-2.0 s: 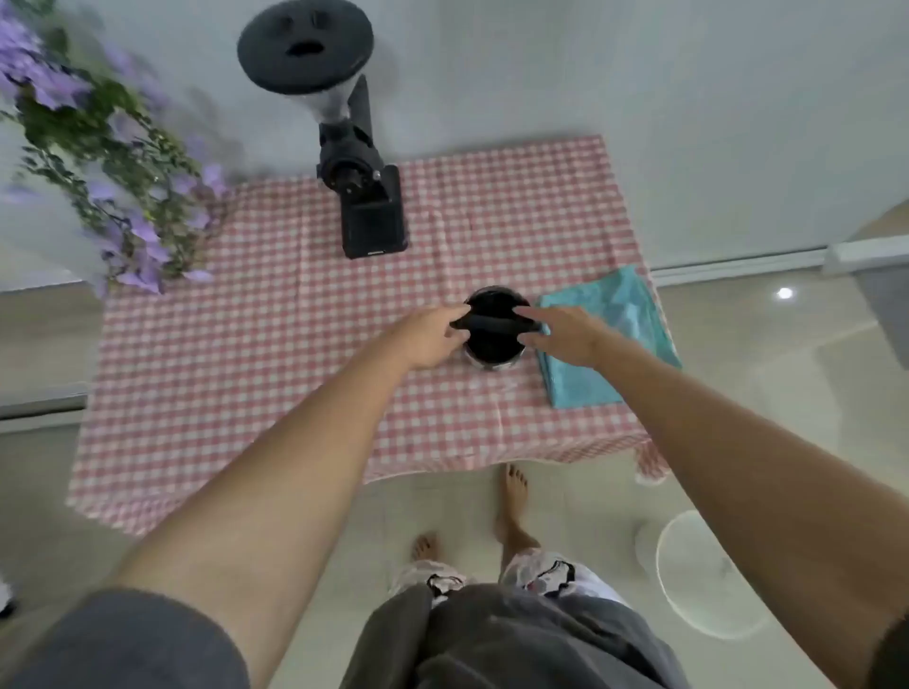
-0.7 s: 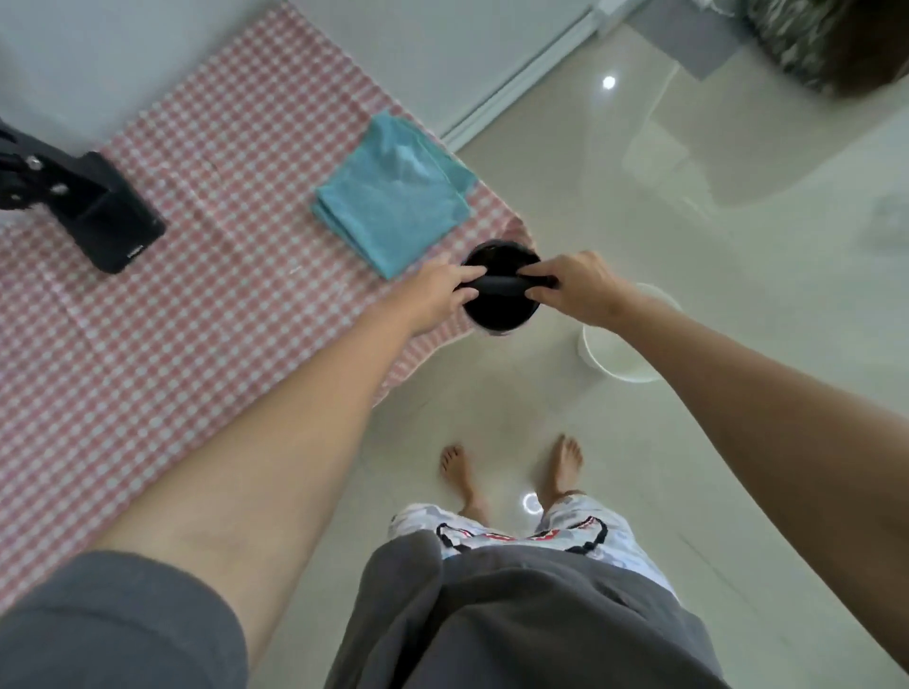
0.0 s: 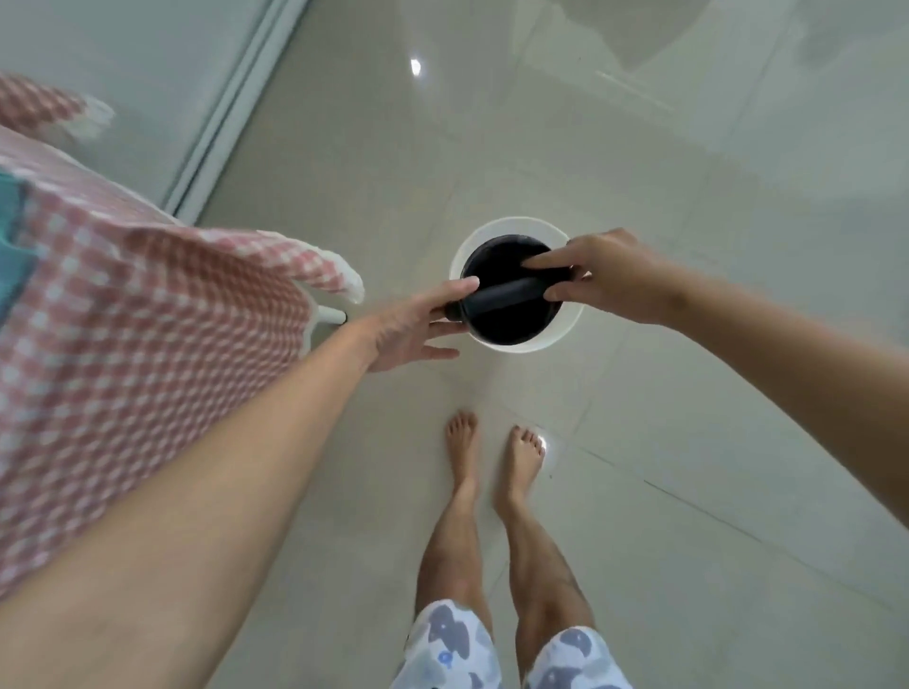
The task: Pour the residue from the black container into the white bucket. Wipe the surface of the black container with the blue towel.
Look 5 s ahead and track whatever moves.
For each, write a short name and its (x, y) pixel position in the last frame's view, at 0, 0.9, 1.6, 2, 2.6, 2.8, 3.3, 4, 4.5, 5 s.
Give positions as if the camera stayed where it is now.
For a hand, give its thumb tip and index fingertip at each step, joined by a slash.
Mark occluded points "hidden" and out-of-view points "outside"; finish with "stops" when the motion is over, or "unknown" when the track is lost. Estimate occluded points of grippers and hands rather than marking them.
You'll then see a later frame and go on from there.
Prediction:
black container with crossbar: (510, 291) (505, 275) (526, 282) (524, 285) (521, 289) (524, 311) (526, 311) (459, 275) outside outside
left hand: (479, 292)/(486, 296) (510, 310)/(483, 264) (518, 312)/(517, 267) unknown
right hand: (552, 293)/(526, 265) (562, 327)/(578, 299) (555, 331)/(578, 297) (555, 330)/(578, 297) (555, 329)/(571, 301) (544, 333)/(547, 308) (549, 316)/(547, 296) (489, 275)/(477, 237) outside outside

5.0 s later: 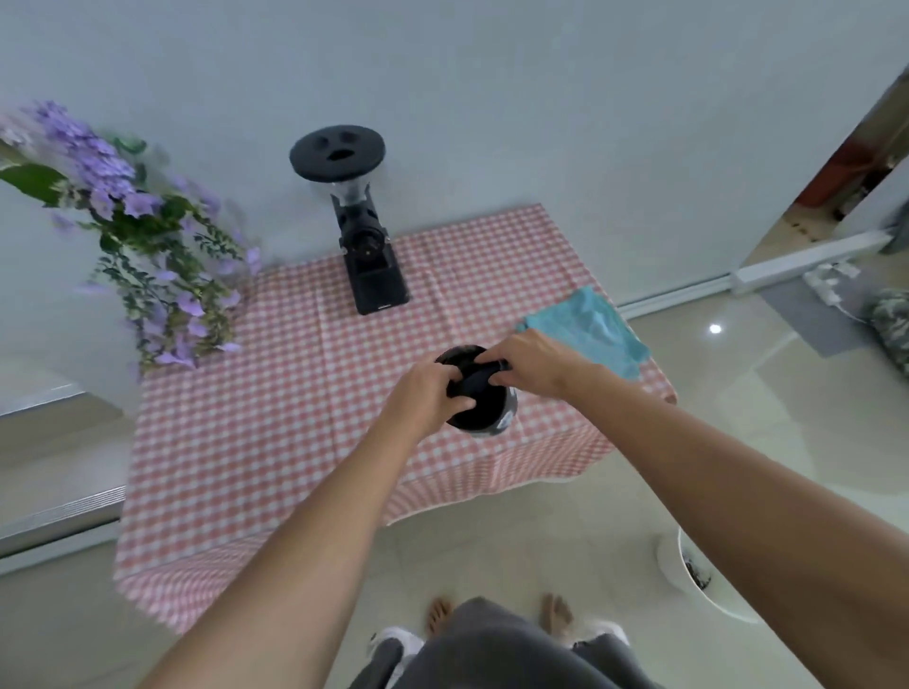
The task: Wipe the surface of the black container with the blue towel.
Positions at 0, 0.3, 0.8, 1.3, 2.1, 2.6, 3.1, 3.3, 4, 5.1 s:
black container with crossbar: (477, 391) (437, 372) (415, 332) (398, 308) (370, 291) (359, 287) (380, 286) (359, 280) (367, 270) (384, 265)
blue towel: (589, 334) (589, 334) (589, 334) (582, 323) (394, 269) (391, 281) (432, 295) (403, 288) (411, 276) (419, 256)
left hand: (469, 403)/(462, 389) (429, 381)/(422, 373) (401, 338)/(400, 345) (384, 315)/(390, 323) (358, 290)/(367, 299) (353, 289)/(367, 301) (358, 286)/(370, 291) (353, 279)/(369, 288) (361, 274)/(379, 283) (373, 261)/(391, 272)
right hand: (497, 376)/(479, 363) (456, 348)/(440, 329) (527, 359)/(547, 344) (560, 335)/(566, 337) (389, 269)/(377, 239) (372, 289)/(347, 281) (381, 230)/(375, 254) (359, 256)/(364, 225) (367, 255)/(374, 219) (385, 234)/(372, 220)

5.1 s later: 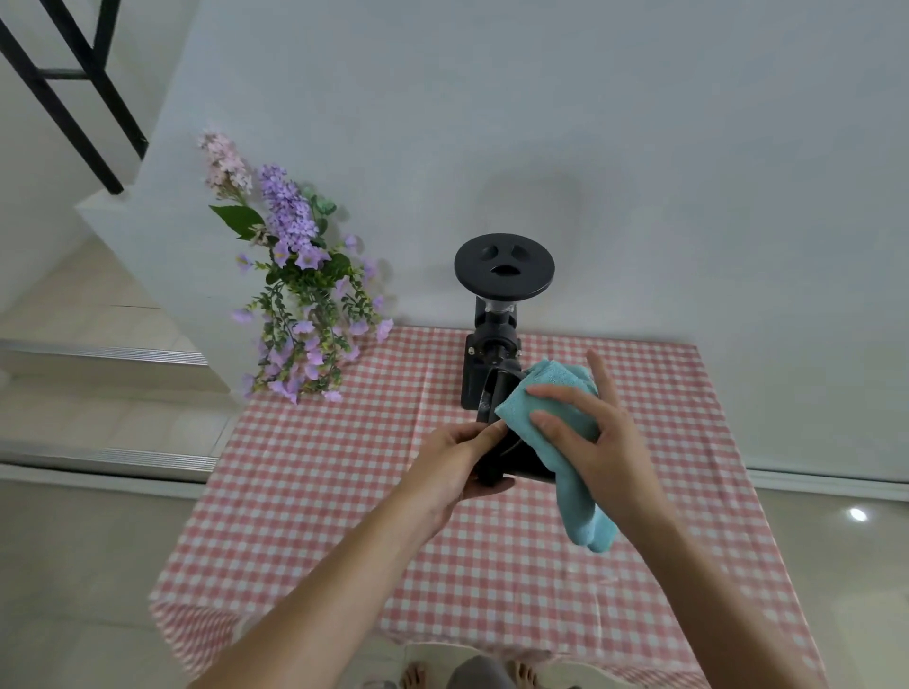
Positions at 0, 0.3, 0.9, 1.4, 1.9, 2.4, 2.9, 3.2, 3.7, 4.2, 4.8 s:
black container with crossbar: (514, 430) (510, 421) (517, 440) (489, 409) (483, 427) (476, 400) (460, 399) (474, 389) (459, 391) (468, 361) (473, 365)
blue towel: (558, 438) (553, 420) (581, 471) (538, 453) (550, 458) (541, 428) (516, 420) (535, 452) (522, 405) (519, 453) (519, 431)
left hand: (505, 424)/(519, 438) (505, 424)/(523, 437) (489, 421)/(506, 416) (517, 413)/(485, 361) (493, 397)/(484, 376) (444, 378)/(498, 384) (448, 365)/(501, 370) (431, 361)/(492, 363) (469, 352)/(485, 346) (414, 340)/(489, 339) (455, 347)/(504, 354)
right hand: (532, 417)/(524, 400) (527, 459)/(513, 412) (557, 388)/(525, 397) (532, 416)/(530, 370) (519, 379)/(506, 329) (522, 365)/(516, 330) (487, 400)/(479, 353) (544, 371)/(530, 328) (490, 375)/(472, 320) (555, 375)/(522, 330) (540, 357)/(524, 306)

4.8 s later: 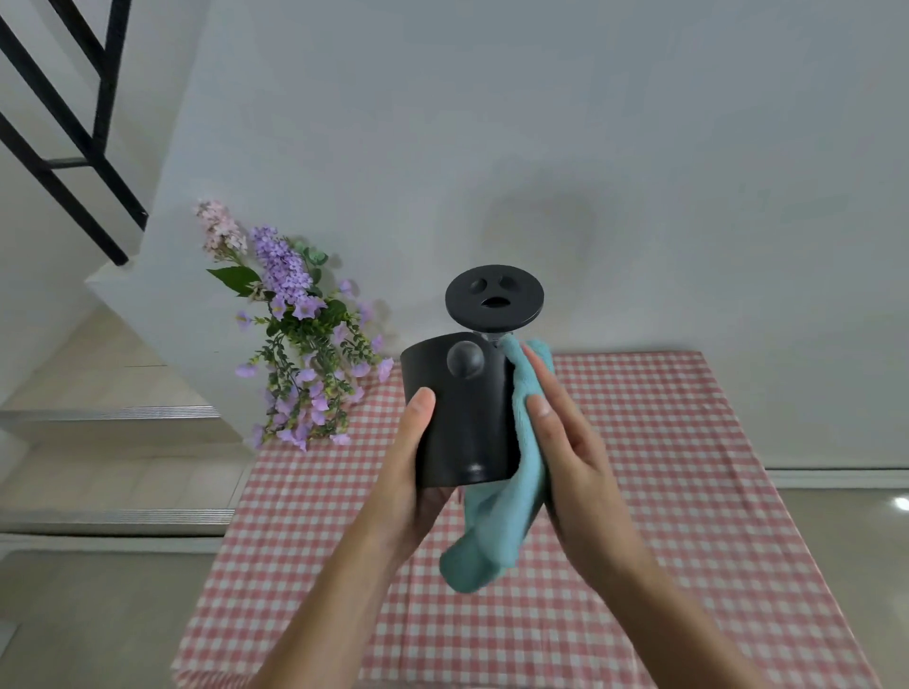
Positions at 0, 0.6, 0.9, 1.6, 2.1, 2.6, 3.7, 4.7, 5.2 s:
black container with crossbar: (463, 411) (465, 419) (453, 411) (457, 393) (483, 390) (492, 399) (506, 449) (519, 513) (499, 489)
blue towel: (511, 476) (524, 458) (522, 470) (512, 468) (523, 465) (554, 466) (594, 496) (647, 533) (651, 591)
left hand: (443, 395)/(493, 395) (481, 408)/(483, 385) (431, 385)/(482, 365) (436, 376)/(478, 364) (461, 372)/(464, 350) (478, 407)/(475, 364) (525, 484)/(484, 373) (509, 578)/(525, 429) (505, 569)/(508, 423)
right hand: (525, 400)/(505, 349) (505, 381)/(472, 349) (528, 386)/(504, 337) (530, 407)/(516, 362) (533, 417)/(529, 371) (551, 368)/(540, 325) (590, 394)/(545, 387) (549, 477)/(528, 477) (554, 510)/(530, 522)

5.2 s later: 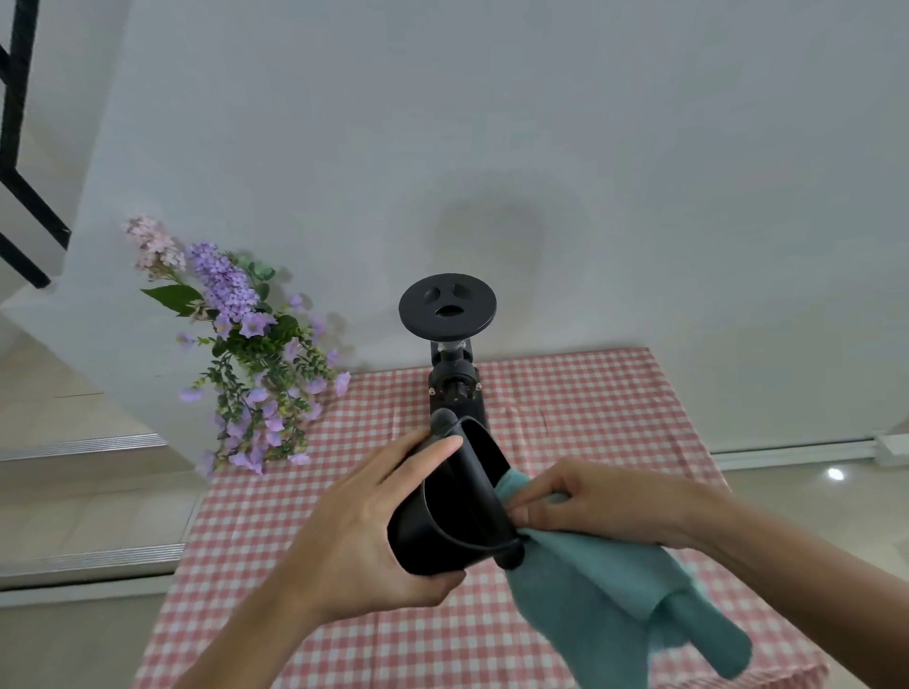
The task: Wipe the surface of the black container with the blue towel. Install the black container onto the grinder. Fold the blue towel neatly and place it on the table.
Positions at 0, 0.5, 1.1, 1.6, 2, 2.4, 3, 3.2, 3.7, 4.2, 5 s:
black container with crossbar: (454, 500) (439, 466) (481, 442) (526, 468) (547, 480) (552, 495) (487, 502) (474, 485) (469, 470) stops
blue towel: (608, 585) (547, 584) (562, 559) (681, 566) (700, 575) (712, 566) (712, 566) (712, 566) (712, 566) (712, 566) (711, 582)
left hand: (465, 581)/(461, 434) (463, 528)/(427, 398) (518, 482)/(438, 391) (563, 509)/(472, 425) (581, 517)/(494, 438) (601, 527)/(502, 454) (489, 532)/(451, 459) (472, 516)/(444, 451) (454, 494)/(441, 441) (469, 497)/(443, 439) (677, 586)/(657, 571)
right hand: (511, 516)/(488, 530) (504, 458)/(474, 471) (542, 491)/(586, 418) (703, 554)/(711, 546) (729, 556)/(753, 538) (598, 501)/(593, 448) (508, 520)/(505, 454) (492, 509)/(487, 440) (486, 491)/(480, 433) (512, 492)/(522, 429) (767, 575)/(770, 558)

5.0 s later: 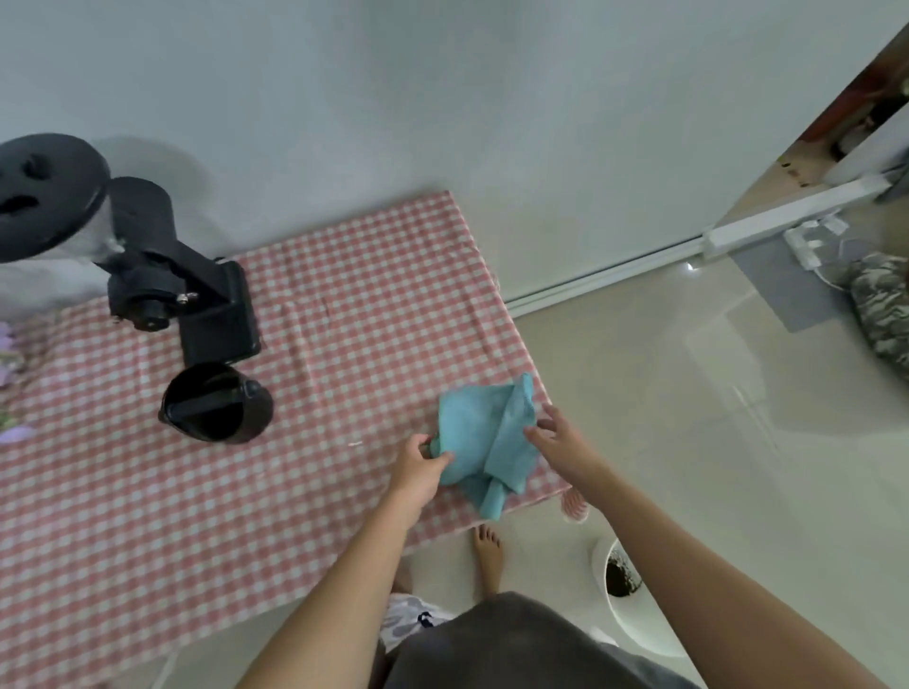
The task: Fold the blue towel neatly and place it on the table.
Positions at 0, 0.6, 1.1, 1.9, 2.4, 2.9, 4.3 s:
blue towel: (487, 440) (495, 451) (499, 452) (507, 464) (514, 461) (515, 464) (463, 421)
left hand: (453, 454)/(440, 443) (466, 429)/(450, 433) (444, 443)/(454, 433) (501, 476)/(480, 440) (517, 478)/(479, 427) (502, 445)/(488, 435) (425, 504)/(435, 487)
right hand: (524, 427)/(539, 404) (523, 407)/(509, 408) (542, 417)/(520, 412) (552, 426)/(539, 437) (542, 420)/(525, 421) (528, 421)/(520, 423) (559, 469)/(540, 464)

